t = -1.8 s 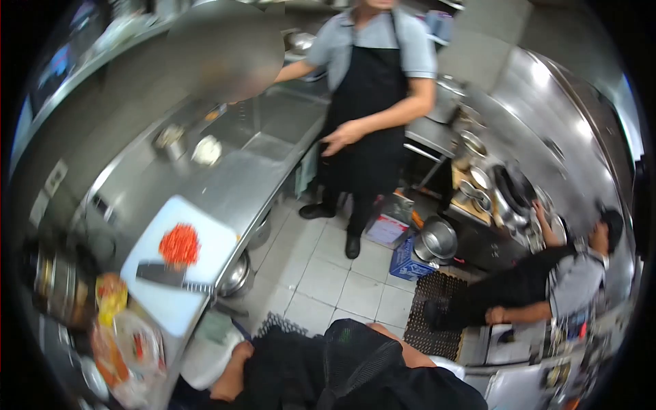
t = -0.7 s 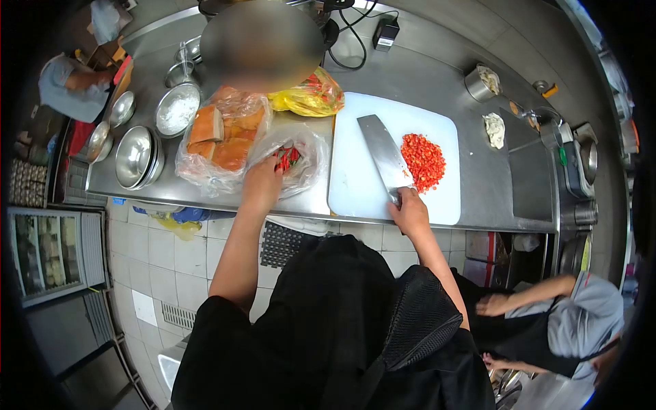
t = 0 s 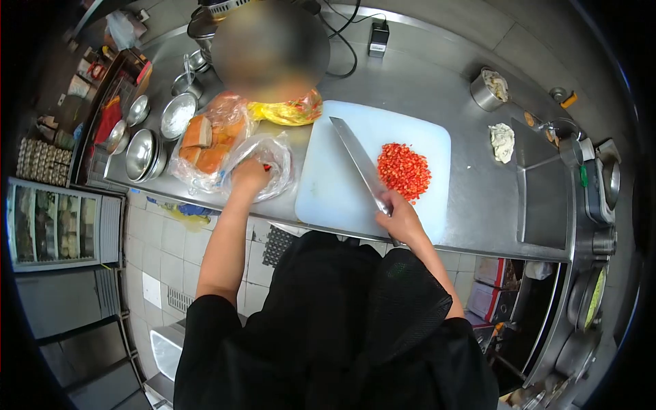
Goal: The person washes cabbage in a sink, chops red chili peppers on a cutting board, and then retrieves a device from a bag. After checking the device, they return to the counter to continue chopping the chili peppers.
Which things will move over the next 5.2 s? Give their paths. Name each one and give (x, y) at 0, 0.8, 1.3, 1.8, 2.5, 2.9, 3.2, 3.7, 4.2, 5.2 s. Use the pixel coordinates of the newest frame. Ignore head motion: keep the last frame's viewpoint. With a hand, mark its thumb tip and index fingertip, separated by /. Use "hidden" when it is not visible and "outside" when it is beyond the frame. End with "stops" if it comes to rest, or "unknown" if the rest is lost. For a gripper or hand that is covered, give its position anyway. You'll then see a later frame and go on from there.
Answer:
steel cleaver: (364, 168) (398, 172) (392, 172) (387, 170) (385, 167) (385, 167) (385, 166) (386, 167) (375, 161) (419, 208)
bunch of red chili peppers: (264, 167) (235, 149) (339, 168) (352, 177) (356, 177) (357, 177) (360, 177) (350, 175) (360, 179) (361, 170)
left hand: (268, 173)/(258, 171) (245, 150)/(244, 149) (346, 170)/(345, 166) (341, 162)/(348, 156) (349, 181)/(355, 171) (346, 171)/(351, 167) (351, 172)/(350, 170) (342, 163)/(341, 157) (331, 175)/(328, 171) (357, 164)/(355, 160)
right hand: (377, 213)/(383, 200) (396, 214)/(399, 203) stops

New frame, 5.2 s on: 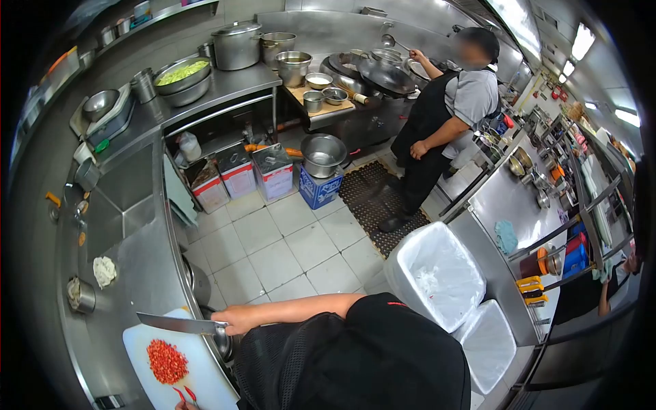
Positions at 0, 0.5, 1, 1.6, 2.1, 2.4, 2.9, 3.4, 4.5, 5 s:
steel cleaver: (184, 325) (201, 312) (217, 299) (201, 310) (184, 310) (174, 315) (168, 322) (162, 379) (164, 386) (164, 388)

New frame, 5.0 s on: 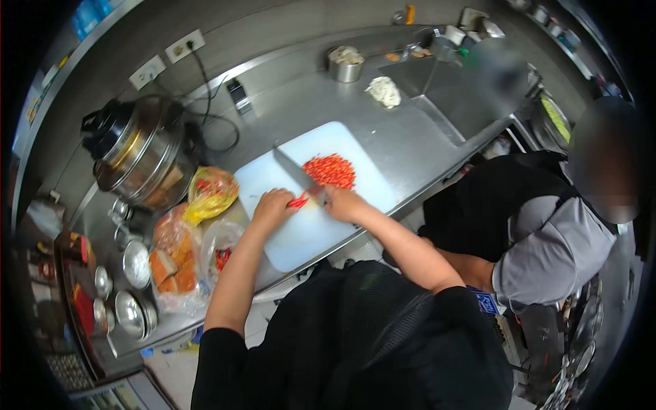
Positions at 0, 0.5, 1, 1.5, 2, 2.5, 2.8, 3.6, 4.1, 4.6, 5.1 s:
right hand: (327, 205)/(327, 193) (323, 203)/(324, 195) (324, 206)/(322, 194) (325, 209)/(320, 198) (323, 207)/(318, 195) (321, 202)/(321, 193) (316, 201)/(320, 195) (315, 202)/(319, 199) (312, 198)/(317, 196) (315, 198)/(318, 191) (314, 208)/(317, 202)

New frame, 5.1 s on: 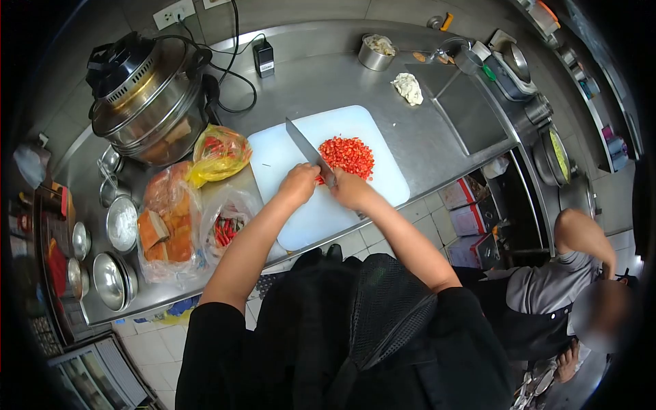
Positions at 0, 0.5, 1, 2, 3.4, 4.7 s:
left hand: (314, 182)/(314, 177) (313, 180)/(313, 177) (315, 181)/(312, 178) (312, 182)/(311, 179) (308, 180)/(305, 182) (233, 245)/(224, 233)

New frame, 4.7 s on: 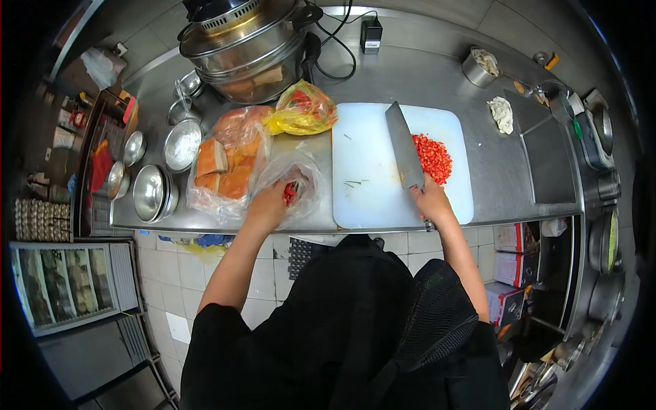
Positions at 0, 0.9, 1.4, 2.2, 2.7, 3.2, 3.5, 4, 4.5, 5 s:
bunch of red chili peppers: (290, 192) (283, 178) (263, 176) (381, 162) (382, 164) (387, 165) (386, 161) (395, 162) (387, 162) (380, 165)
left hand: (287, 201)/(283, 186) (278, 178)/(279, 170) (255, 176)/(253, 167) (367, 149)/(375, 142) (376, 152)/(371, 146) (389, 158)/(378, 152) (385, 150)/(375, 146) (389, 177)/(387, 163) (383, 167)/(374, 159) (373, 143)/(368, 144)

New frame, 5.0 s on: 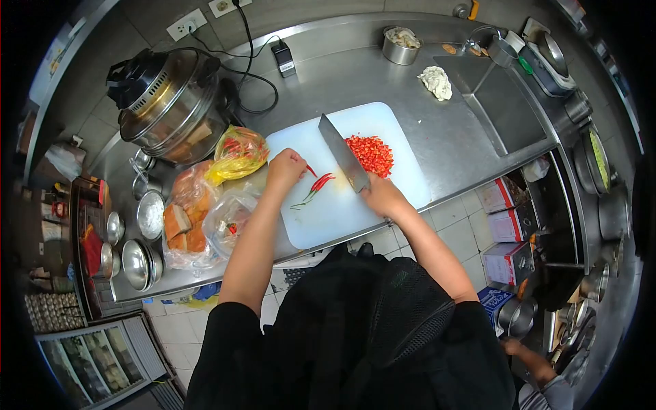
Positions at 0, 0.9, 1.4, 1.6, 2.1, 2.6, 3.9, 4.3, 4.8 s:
steel cleaver: (345, 158) (344, 159) (342, 160) (336, 158) (333, 155) stops
bunch of red chili peppers: (318, 180) (327, 186) (330, 185) (335, 181) stops
left hand: (305, 163)/(301, 165) (316, 192)/(312, 188) (324, 193)/(325, 185) (328, 187)/(328, 181) (330, 185)/(331, 180) (332, 184)/(333, 180) (334, 184)/(331, 179) (328, 187)/(324, 181) (330, 181)/(328, 179)
right hand: (365, 191)/(367, 182) (364, 190)/(366, 178) (363, 190)/(365, 181) (359, 182)/(361, 175) (353, 184)/(356, 178) (350, 182)/(354, 179) stops

